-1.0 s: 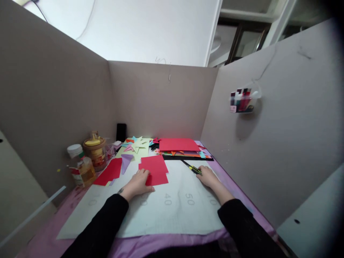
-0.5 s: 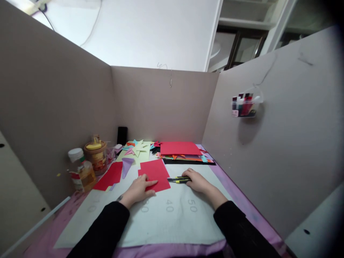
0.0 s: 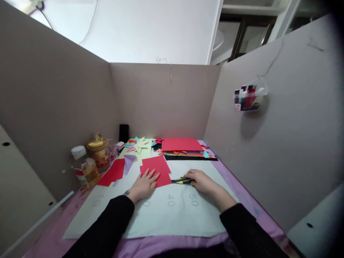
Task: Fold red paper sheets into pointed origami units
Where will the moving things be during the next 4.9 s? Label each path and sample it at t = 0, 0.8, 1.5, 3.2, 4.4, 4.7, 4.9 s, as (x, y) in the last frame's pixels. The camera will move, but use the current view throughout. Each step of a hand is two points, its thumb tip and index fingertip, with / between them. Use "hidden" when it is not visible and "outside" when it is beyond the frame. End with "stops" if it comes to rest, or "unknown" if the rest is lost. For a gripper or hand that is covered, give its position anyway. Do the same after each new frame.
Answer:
yellow and black utility knife: (184, 181) (184, 184) (170, 190) (203, 175) stops
red origami paper square: (156, 174) (156, 175) (156, 174) (155, 176) (154, 164) stops
left hand: (156, 182)/(160, 174) (156, 180)/(159, 172) (156, 181)/(158, 171) (141, 186)/(143, 184) (144, 158)/(145, 155) (145, 161)/(146, 157) (147, 163)/(147, 158)
right hand: (194, 182)/(183, 178) (195, 185)/(185, 183) (177, 192)/(173, 190) (162, 163)/(163, 164) (162, 159)/(161, 154) (162, 161)/(161, 156) (161, 163)/(160, 158)

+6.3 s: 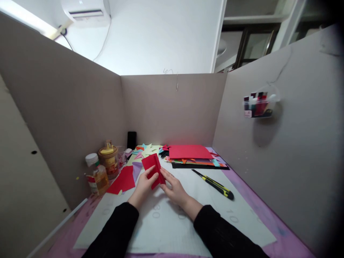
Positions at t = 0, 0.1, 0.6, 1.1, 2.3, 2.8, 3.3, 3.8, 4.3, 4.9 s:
red origami paper square: (152, 170) (151, 171) (158, 166) (163, 174) (167, 173) stops
red paper squares: (159, 166) (159, 169) (182, 157) (189, 153) stops
left hand: (157, 173)/(155, 167) (156, 172)/(156, 171) (151, 171)/(148, 169) (154, 178)/(153, 172) (153, 169)/(153, 165) (159, 173)/(153, 180) (158, 173)/(151, 180) (158, 174)/(150, 181) (156, 173)/(156, 177) (156, 174)/(151, 176)
right hand: (162, 185)/(159, 170) (165, 182)/(163, 167) (184, 162)/(187, 160) (180, 168)/(181, 160) (178, 171)/(185, 178) (177, 172)/(183, 177) (179, 171)/(184, 176) (178, 171)/(183, 170) (177, 172)/(181, 175) (178, 173)/(182, 176)

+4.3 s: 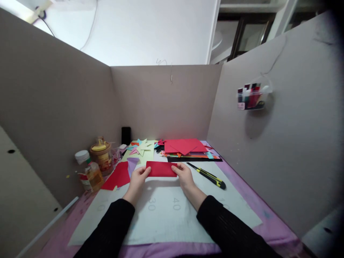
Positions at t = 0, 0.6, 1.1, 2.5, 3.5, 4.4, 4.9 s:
red origami paper square: (161, 169) (162, 170) (162, 170) (163, 177) (159, 181) (161, 180) (163, 180)
left hand: (151, 168)/(150, 172) (151, 169)/(146, 171) (151, 169)/(143, 169) (152, 179)/(149, 181) (154, 183)/(158, 180) unknown
right hand: (172, 166)/(176, 169) (173, 166)/(176, 169) (173, 167)/(177, 170) (173, 172)/(175, 175) (167, 181)/(162, 184) (167, 192)/(163, 188) (179, 187)/(176, 185)

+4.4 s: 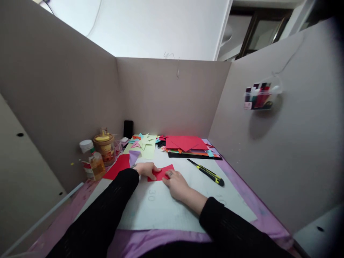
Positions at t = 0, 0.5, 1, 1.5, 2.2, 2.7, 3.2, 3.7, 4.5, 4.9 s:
red origami paper square: (161, 173) (163, 174) (162, 175) (163, 174) (163, 174) (162, 174) (159, 166) (150, 154) (150, 155) (161, 156)
right hand: (166, 185)/(162, 182) (178, 182)/(175, 179) (157, 196)/(154, 182) (176, 181)/(173, 182) (174, 176)/(169, 167) (167, 177)/(159, 170) (164, 161)/(162, 161) (161, 159)/(162, 157) (172, 157)/(174, 158) (165, 158)/(168, 164)

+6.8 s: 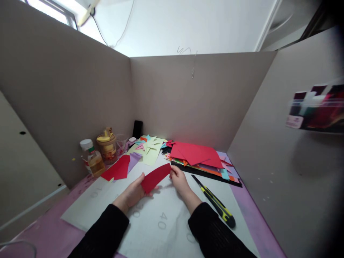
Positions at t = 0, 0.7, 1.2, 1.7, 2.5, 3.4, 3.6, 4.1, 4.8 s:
red origami paper square: (156, 177) (160, 171) (158, 172) (152, 173) (155, 187) (155, 185) stops
left hand: (146, 173)/(156, 176) (155, 183)/(157, 170) (155, 180)/(155, 169) (145, 180)/(142, 167) (146, 207)/(157, 202) (146, 209)/(157, 203) (146, 209)/(157, 204) (148, 207)/(157, 200) (150, 208)/(158, 200)
right hand: (170, 172)/(166, 168) (157, 178)/(161, 164) (158, 177)/(162, 165) (165, 186)/(156, 174) (168, 195)/(166, 196) (166, 190)/(165, 193) (164, 185)/(164, 189) (164, 182)/(163, 185) (164, 181)/(164, 185)

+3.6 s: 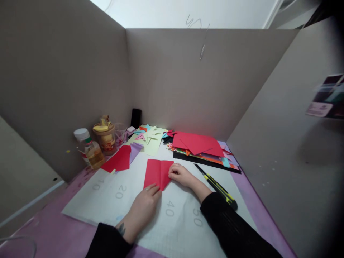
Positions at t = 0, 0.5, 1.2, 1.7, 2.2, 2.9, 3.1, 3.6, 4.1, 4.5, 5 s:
left hand: (152, 198)/(162, 193) (154, 197)/(163, 189) (156, 197)/(163, 189) (155, 199)/(161, 196) (158, 197)/(163, 195) (158, 198)/(164, 193) (158, 198)/(164, 192) (157, 198)/(164, 194) (155, 202)/(161, 199) (139, 183)/(148, 178) (151, 191)/(154, 193)
right hand: (168, 175)/(169, 178) (167, 172)/(167, 175) (167, 171)/(167, 174) (167, 171)/(167, 174) (167, 171)/(167, 174) (169, 192)/(162, 191) (169, 190)/(165, 189) (181, 178)/(176, 175) (170, 190)/(161, 182) (167, 195)/(160, 191) (171, 191)/(162, 191)

